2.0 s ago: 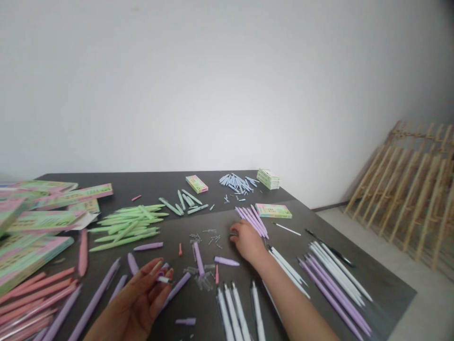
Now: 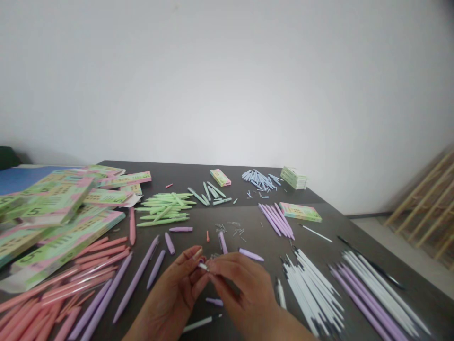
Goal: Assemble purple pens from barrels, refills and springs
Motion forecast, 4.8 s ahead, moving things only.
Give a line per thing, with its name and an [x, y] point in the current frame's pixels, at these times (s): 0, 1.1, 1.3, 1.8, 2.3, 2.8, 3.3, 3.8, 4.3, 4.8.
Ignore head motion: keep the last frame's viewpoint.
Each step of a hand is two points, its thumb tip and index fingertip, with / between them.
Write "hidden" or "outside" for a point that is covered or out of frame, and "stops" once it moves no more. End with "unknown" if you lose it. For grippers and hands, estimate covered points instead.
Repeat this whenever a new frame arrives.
purple pen barrel with white refill: [197, 264] [188, 252] [188, 252] [190, 255] [192, 258] [193, 260] [186, 255] [181, 255] [191, 258] [203, 260]
purple pen tip section: [251, 255] [251, 255] [251, 253] [243, 241] [233, 263] [224, 268] [222, 257] [223, 258] [222, 257] [231, 255]
small metal spring: [208, 269] [198, 254] [200, 254] [204, 257] [208, 262] hidden hidden hidden hidden hidden
left hand: [201, 259]/[200, 250] [186, 248]/[188, 241] [186, 248]/[189, 241] [190, 252]/[190, 243] [193, 253]/[191, 245] [197, 254]/[194, 246] [202, 256]/[200, 241] [203, 257]/[199, 241] [205, 259]/[203, 244] [203, 261]/[204, 248]
right hand: [215, 279]/[207, 272] [280, 228]/[276, 231] [258, 256]/[254, 246] [246, 246]/[241, 245] [235, 268]/[227, 262] [226, 272]/[218, 268] [229, 261]/[224, 258] [224, 264]/[222, 258] [228, 261]/[221, 259] [235, 258]/[232, 250]

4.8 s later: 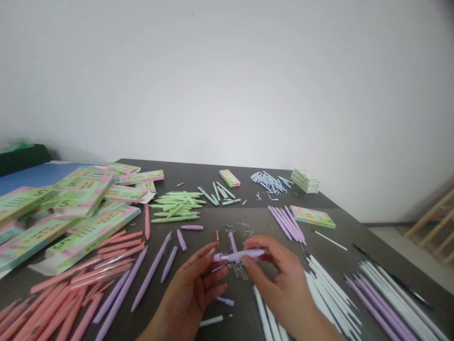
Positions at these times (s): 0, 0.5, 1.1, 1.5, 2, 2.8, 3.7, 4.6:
purple pen barrel with white refill: [215, 258] [214, 255] [181, 226] [180, 227] [185, 229] [202, 244] [208, 246] [193, 247]
purple pen tip section: [245, 255] [269, 243] [260, 252] [263, 253] [267, 255] stops
purple pen tip section: [192, 227] [192, 227] [192, 227] [192, 227] [208, 230] [252, 239] [239, 249] [231, 253]
small metal spring: hidden [238, 249] [222, 236] [214, 229] [203, 219] [223, 239] hidden hidden
left hand: [215, 258]/[215, 246] [212, 255]/[213, 246] [179, 228]/[182, 220] [179, 227]/[181, 221] [182, 230]/[184, 224] [200, 243]/[201, 236] [206, 248]/[206, 234] [215, 252]/[209, 237]
right hand: [248, 258]/[245, 250] [272, 244]/[270, 237] [270, 258]/[266, 254] [234, 234]/[230, 230] [188, 215]/[191, 207] [253, 246]/[252, 236] [235, 255]/[232, 249] [235, 255]/[233, 258]

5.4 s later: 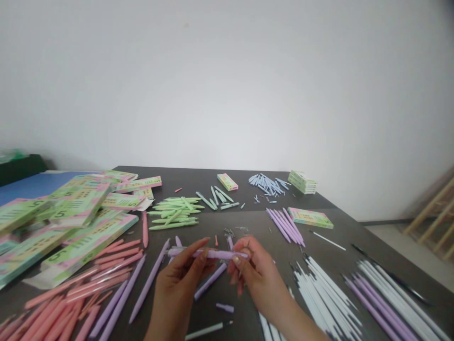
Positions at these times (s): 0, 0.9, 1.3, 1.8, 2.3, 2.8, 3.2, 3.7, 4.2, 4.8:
purple pen barrel with white refill: [192, 253] [194, 253] [195, 253] [196, 254] [195, 253] [195, 253] [195, 254] [196, 253] [193, 276] [186, 285]
purple pen tip section: [228, 255] [228, 254] [226, 260] [227, 258] [223, 256] [221, 257] [222, 261] [218, 263] [208, 308] [201, 323]
left hand: [210, 254]/[206, 242] [210, 254]/[207, 242] [212, 256]/[212, 243] [208, 255]/[205, 241] [209, 255]/[205, 241] [209, 254]/[206, 240] [210, 255]/[206, 239] [209, 253]/[208, 237] [187, 236]/[211, 237] [184, 241]/[195, 253]
right hand: [233, 251]/[232, 253] [231, 252]/[231, 260] [234, 247]/[231, 283] [231, 254]/[231, 259] [231, 256]/[230, 250] [230, 250]/[229, 267] [229, 251]/[225, 273] [224, 260]/[230, 281] [207, 288]/[206, 329] [198, 308]/outside

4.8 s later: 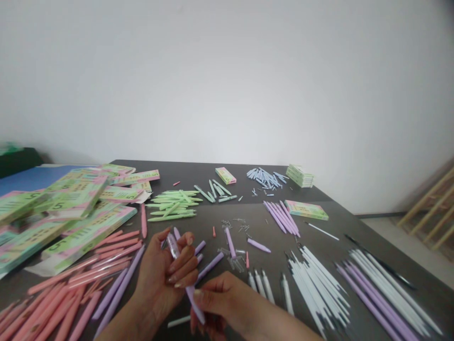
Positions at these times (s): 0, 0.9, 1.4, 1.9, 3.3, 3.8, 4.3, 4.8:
purple pen barrel with white refill: [182, 272] [186, 264] [199, 256] [211, 250] [269, 214] stops
purple pen tip section: [196, 305] [191, 292] [206, 283] [219, 275] hidden hidden hidden hidden
purple pen barrel with clip: [210, 267] [210, 267] [210, 267] [210, 267] [210, 267] [210, 267] [211, 266] [206, 257]
right hand: [194, 292]/[195, 330] [194, 304]/[191, 318] unknown

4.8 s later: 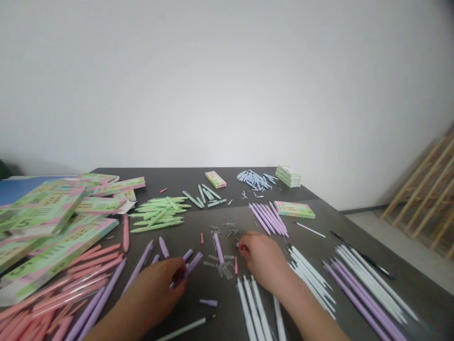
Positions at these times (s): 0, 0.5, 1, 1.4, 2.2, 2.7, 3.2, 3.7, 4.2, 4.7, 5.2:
small purple pen plunger: [209, 302] [209, 302] [209, 302] [209, 302] [209, 302] [205, 302] [213, 279] [207, 272] [211, 269] [214, 266] [211, 270]
small clear plastic cap: hidden hidden hidden [224, 267] [206, 279] [194, 267] [203, 280] [199, 281] [205, 280] stops
purple pen barrel with clip: [190, 268] [189, 288] [186, 289] [186, 289] [186, 289] [186, 289] hidden hidden hidden hidden hidden
left hand: [181, 278]/[184, 283] [176, 299]/[185, 296] [169, 254]/[172, 261] [190, 277]/[186, 285] [207, 276]/[200, 289] [195, 261]/[189, 272] [206, 280]/[193, 285] [209, 287]/[205, 282] [207, 285]/[211, 287] [205, 283]/[205, 282] [205, 284]/[209, 285]
right hand: [245, 250]/[240, 253] [246, 268]/[237, 270] [234, 267]/[232, 265] [231, 273]/[231, 271] [211, 280]/[204, 282] [211, 308]/[214, 300] [216, 277]/[214, 280] [219, 267]/[212, 270] [223, 260]/[213, 268] [223, 260]/[214, 264] [224, 261]/[212, 270]

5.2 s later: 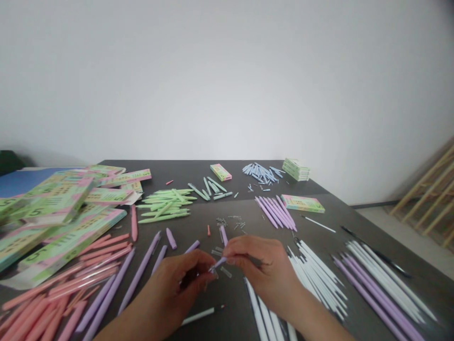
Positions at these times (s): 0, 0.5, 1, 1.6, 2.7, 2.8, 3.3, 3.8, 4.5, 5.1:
small purple pen plunger: [219, 263] [216, 266] [217, 265] [235, 254] [243, 243] [241, 245] [238, 248] [232, 269] [251, 232] [263, 207]
left hand: [214, 276]/[217, 277] [212, 276]/[211, 268] [208, 272]/[211, 275] [210, 280]/[216, 288] [213, 286]/[220, 297] [216, 288]/[220, 299] [206, 269]/[210, 278] [191, 260]/[197, 266] [210, 274]/[220, 257] [225, 222]/[229, 222]
right hand: [232, 254]/[221, 263] [225, 261]/[214, 263] [221, 263]/[221, 273] [239, 257]/[231, 266] [248, 242]/[244, 249] [247, 244]/[243, 251] [244, 248]/[242, 259] [240, 263]/[239, 274] [258, 248]/[252, 251] [269, 208]/[262, 209]

